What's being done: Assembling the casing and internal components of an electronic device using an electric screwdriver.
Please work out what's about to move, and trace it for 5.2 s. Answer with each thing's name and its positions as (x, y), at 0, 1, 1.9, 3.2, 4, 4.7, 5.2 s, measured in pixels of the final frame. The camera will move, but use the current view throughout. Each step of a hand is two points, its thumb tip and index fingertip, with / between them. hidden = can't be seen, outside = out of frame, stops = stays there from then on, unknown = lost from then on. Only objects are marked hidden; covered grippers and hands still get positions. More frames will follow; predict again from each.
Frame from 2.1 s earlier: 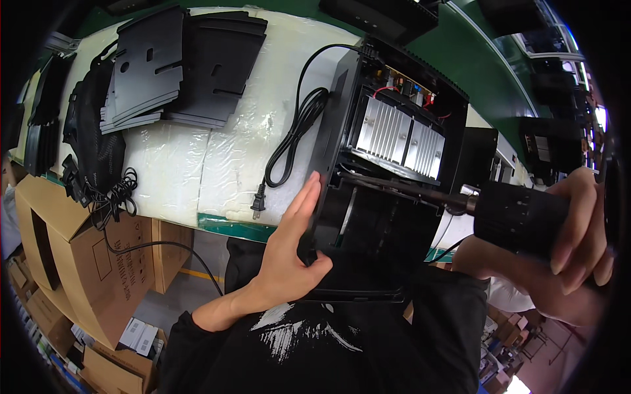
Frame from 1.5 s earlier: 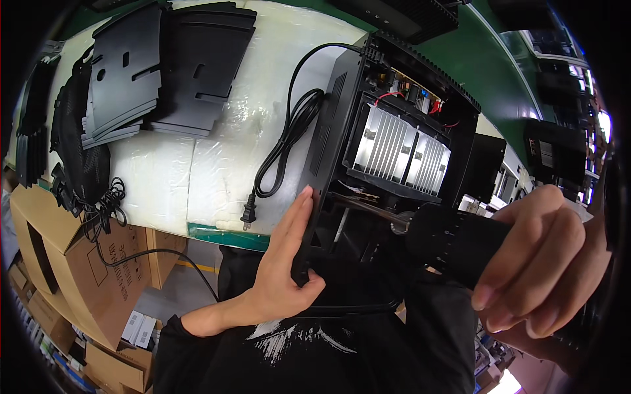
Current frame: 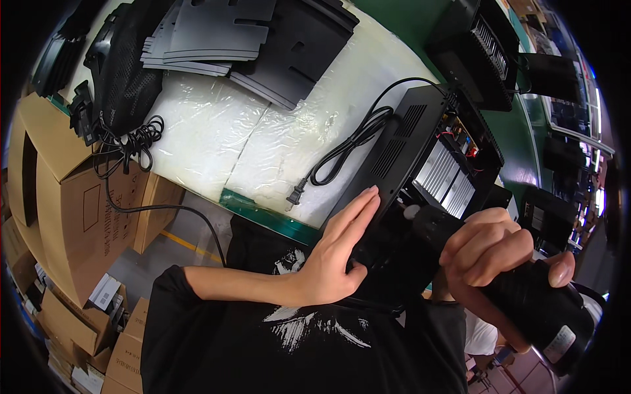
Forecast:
black device casing with heat sinks: (414, 192) (418, 202) (425, 195) (422, 200) (420, 201) (426, 205) (428, 204)
black electric screwdriver: (503, 281) (491, 349) (533, 287) (486, 363) (477, 353) (471, 350) (478, 356)
left hand: (353, 262)/(378, 197) (342, 254)/(364, 186) (366, 236)/(380, 169) (367, 233)/(385, 166) (364, 230)/(385, 164) (371, 237)/(387, 169) (370, 237)/(387, 170)
right hand: (513, 364)/(575, 247) (479, 389)/(513, 365) (544, 319)/(557, 278) outside/(509, 386) (476, 361)/(468, 349) (460, 387)/(497, 349) (481, 391)/(510, 355)

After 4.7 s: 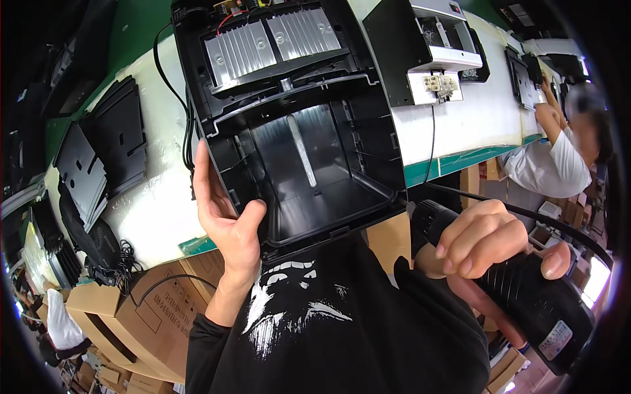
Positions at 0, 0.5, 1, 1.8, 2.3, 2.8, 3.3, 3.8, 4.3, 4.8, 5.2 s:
black device casing with heat sinks: (294, 113) (296, 111) (290, 112) (316, 100) (290, 101) (319, 88) (324, 90) (322, 90) (321, 90) (327, 86) (320, 86)
black electric screwdriver: (503, 276) (542, 266) (574, 198) (539, 45) (579, 282) (488, 379) outside (319, 387) (268, 368) (253, 357) outside
left hand: (257, 200)/(204, 142) (258, 200)/(207, 142) (256, 201)/(203, 145) (270, 187)/(225, 138) (271, 181)/(223, 128) stops
right hand: (505, 356)/(559, 258) (564, 334)/(601, 237) (584, 273)/(588, 188) unknown

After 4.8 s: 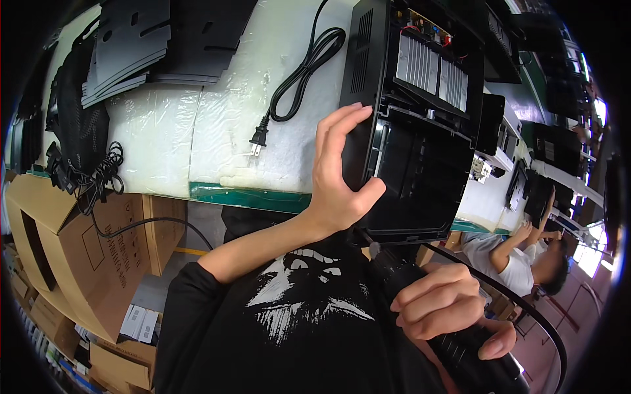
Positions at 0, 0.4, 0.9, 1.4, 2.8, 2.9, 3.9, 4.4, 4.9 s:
black device casing with heat sinks: (416, 123) (412, 119) (387, 118) (385, 115) hidden hidden hidden hidden hidden
black electric screwdriver: (444, 320) (497, 324) (511, 240) (470, 187) (475, 189) stops
left hand: (368, 172)/(367, 114) (364, 166)/(371, 86) (330, 166)/(339, 76) (292, 113)/(295, 65) outside outside (370, 84)/(389, 71) (374, 81)/(392, 64) (372, 78)/(388, 60)
right hand: (485, 357)/(421, 339) (507, 360)/(516, 314) (524, 237)/(519, 225) (468, 188)/(473, 193) (338, 153)/(351, 135) (338, 153)/(351, 135) (394, 93)/(386, 90) (398, 95)/(388, 92) (399, 94)/(390, 91)

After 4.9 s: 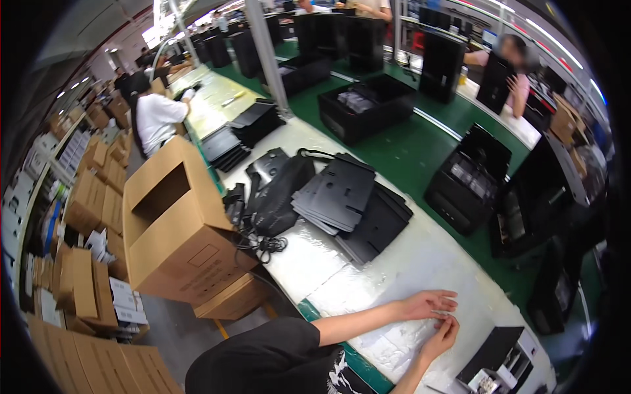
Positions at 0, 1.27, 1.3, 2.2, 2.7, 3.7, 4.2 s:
stack of black plastic panels: (380, 225) (380, 225) (380, 225) (380, 225) (381, 223) (383, 241) (378, 233)
right hand: (452, 320)/(447, 317) (446, 320)/(444, 315) (446, 320)/(444, 315) (399, 238)/(394, 240) (386, 228)/(386, 233) (398, 255)/(408, 239) (390, 255)/(404, 236)

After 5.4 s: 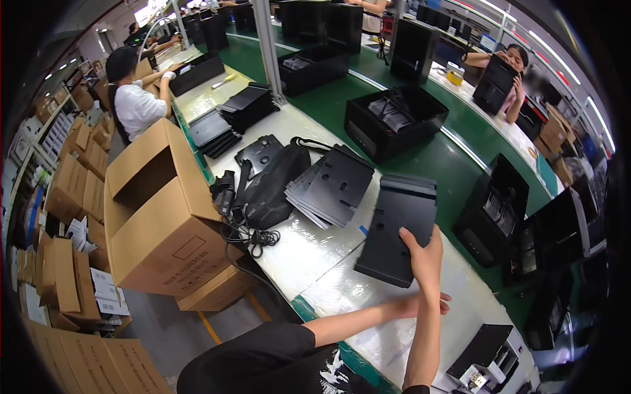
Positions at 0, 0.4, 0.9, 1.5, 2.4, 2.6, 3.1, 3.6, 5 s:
stack of black plastic panels: (397, 230) (358, 192) (339, 178) (333, 187) (332, 179) (331, 178) (338, 195) (344, 184) (375, 210)
fanned stack of dark grey plastic panels: (332, 186) (332, 186) (320, 189) (319, 188) (322, 181) (322, 181) (328, 199) (336, 189) (359, 209)
left hand: (438, 301)/(450, 300) (443, 307)/(454, 305) (443, 308)/(454, 306) (438, 306)/(449, 305) (294, 136)/(300, 136) (318, 146)/(321, 155) (325, 165)/(329, 177) (328, 151)/(333, 167) (380, 149)/(394, 134)
right hand: (404, 231)/(414, 225) (371, 191)/(375, 191) (355, 180)/(361, 186) (354, 189)/(364, 202) (343, 182)/(352, 187) (342, 181)/(348, 186) (343, 201)/(356, 204) (348, 180)/(371, 199) (423, 319)/(434, 313)

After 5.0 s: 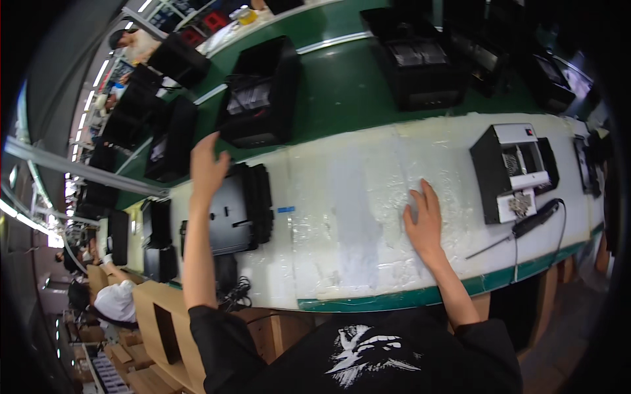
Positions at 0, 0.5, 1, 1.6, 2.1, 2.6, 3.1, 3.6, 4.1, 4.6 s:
black device casing with heat sinks: (258, 94) (261, 91) (319, 115) (363, 198) (361, 200) (361, 203) (363, 203) (364, 205) stops
coiled black power cord: (248, 83) (248, 83) (297, 97) (359, 186) (411, 191) (496, 248) (437, 254) (440, 259) (429, 238) (458, 253)
left hand: (221, 154)/(214, 133) (252, 126)/(251, 111) (344, 155)/(342, 137) (349, 286)/(351, 279) (357, 263)/(360, 251) (363, 262)/(368, 245) (366, 259)/(378, 236) (372, 271)/(384, 220) unknown
right hand: (411, 208)/(415, 192) (407, 203)/(411, 191) (411, 201)/(415, 188) (404, 176)/(398, 147) (387, 193)/(392, 171) (488, 259)/(498, 239) (426, 287)/(434, 261) (419, 292)/(431, 275) (408, 265)/(404, 252) (431, 278)/(425, 269)

